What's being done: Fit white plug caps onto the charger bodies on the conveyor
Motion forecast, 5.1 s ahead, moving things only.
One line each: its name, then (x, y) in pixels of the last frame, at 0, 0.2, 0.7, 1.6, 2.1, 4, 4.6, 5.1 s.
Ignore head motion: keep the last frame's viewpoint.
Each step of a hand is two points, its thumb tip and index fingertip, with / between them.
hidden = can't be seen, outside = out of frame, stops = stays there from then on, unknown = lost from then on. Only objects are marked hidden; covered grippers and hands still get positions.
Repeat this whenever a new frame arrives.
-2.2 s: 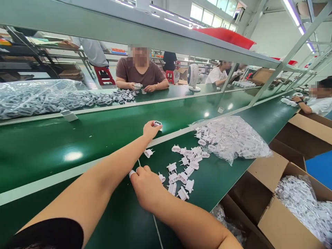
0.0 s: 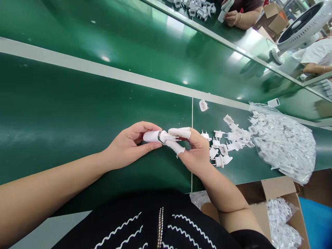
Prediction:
white charger body: (151, 137) (151, 137) (151, 140) (151, 146) (148, 141) (127, 34) (139, 37) (139, 37)
white two-pin plug cap: (164, 137) (163, 137) (163, 140) (164, 148) (158, 133) (120, 14) (131, 16) (131, 16)
white charger body: (273, 103) (273, 103) (273, 103) (273, 103) (273, 103) (273, 103) (273, 103) (180, 68)
white two-pin plug cap: (203, 105) (203, 105) (203, 105) (203, 105) (203, 105) (188, 121) (179, 128) (179, 122)
left hand: (164, 144)/(160, 133) (164, 145)/(161, 133) (162, 147)/(162, 137) (162, 150)/(162, 142) (161, 141)/(156, 131) (133, 36)/(121, 48) (226, 89)/(222, 81) (209, 68)/(205, 76)
right hand: (167, 140)/(166, 134) (167, 140)/(166, 136) (167, 141)/(162, 140) (160, 146)/(163, 141) (155, 150)/(166, 121) (189, 128)/(186, 122) (178, 133)/(177, 123) (177, 126)/(177, 114)

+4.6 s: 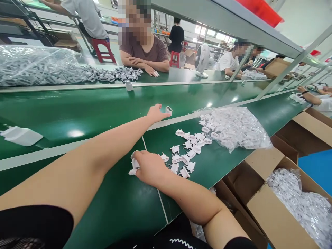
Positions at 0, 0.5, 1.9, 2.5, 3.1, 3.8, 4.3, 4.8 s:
white charger body: (169, 111) (131, 114) (85, 201) (85, 205) (89, 209) (76, 202) (80, 204) (85, 210)
white two-pin plug cap: (135, 164) (130, 159) (71, 200) (82, 200) (81, 206) (36, 203) (36, 203) (26, 211)
left hand: (167, 111)/(163, 107) (135, 109)/(139, 114) (102, 198)/(111, 185) (101, 201)/(107, 189) (100, 207)/(110, 194) (79, 202)/(95, 186) (75, 206)/(96, 188) (77, 210)/(102, 191)
right hand: (136, 169)/(132, 161) (130, 164)/(126, 153) (111, 187)/(104, 184) (119, 187)/(106, 191) (118, 193)/(104, 197) (92, 210)/(96, 185) (97, 211)/(99, 186) (98, 212)/(79, 200)

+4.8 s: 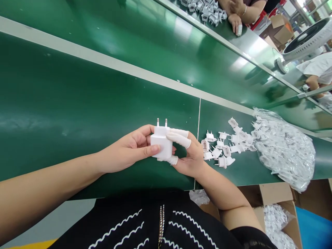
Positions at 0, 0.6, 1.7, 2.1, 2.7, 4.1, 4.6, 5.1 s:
white charger body: (161, 147) (156, 156) (151, 156) (161, 150) (162, 153) (160, 153) (160, 154) (157, 154)
white two-pin plug cap: (162, 131) (153, 141) (149, 144) (161, 138) (166, 150) (162, 157) (162, 159) (156, 158)
left hand: (163, 145)/(169, 137) (157, 139)/(160, 136) (144, 128)/(152, 142) (157, 152)/(164, 140) (159, 157)/(166, 148) (150, 156)/(169, 143) (149, 153)/(168, 146) (164, 152)/(157, 148)
right hand: (163, 152)/(165, 137) (161, 160)/(164, 143) (161, 158)/(159, 152) (168, 153)/(171, 144) (168, 152)/(174, 150) unknown

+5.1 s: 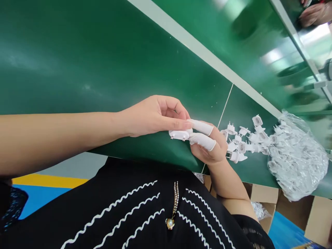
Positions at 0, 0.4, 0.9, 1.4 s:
white charger body: (181, 131) (178, 133) (196, 119) (193, 123)
white two-pin plug cap: (179, 136) (176, 135) (202, 114) (197, 118)
left hand: (193, 132)/(185, 125) (191, 134)/(182, 125) (172, 125)/(174, 124) (153, 159)/(151, 150)
right hand: (186, 133)/(184, 131) (188, 134)/(183, 134) (195, 127)/(206, 122) (194, 128)/(202, 126)

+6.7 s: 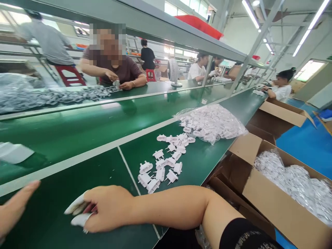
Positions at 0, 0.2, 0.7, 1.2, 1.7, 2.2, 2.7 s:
right hand: (61, 246)/(75, 220) (53, 244)/(68, 209) (69, 243)/(72, 202) (85, 236)/(75, 203) (98, 223)/(86, 198) (91, 226)/(85, 197) (92, 227)/(85, 199)

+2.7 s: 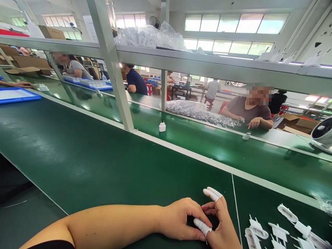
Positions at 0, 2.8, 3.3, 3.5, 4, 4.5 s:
white two-pin plug cap: (287, 213) (287, 213) (287, 213) (280, 207) (274, 200) (274, 198)
right hand: (199, 216)/(204, 192) (218, 205)/(215, 202) (301, 214)/(292, 198) (286, 219)/(274, 201) (279, 213)/(265, 194) (273, 209)/(267, 189)

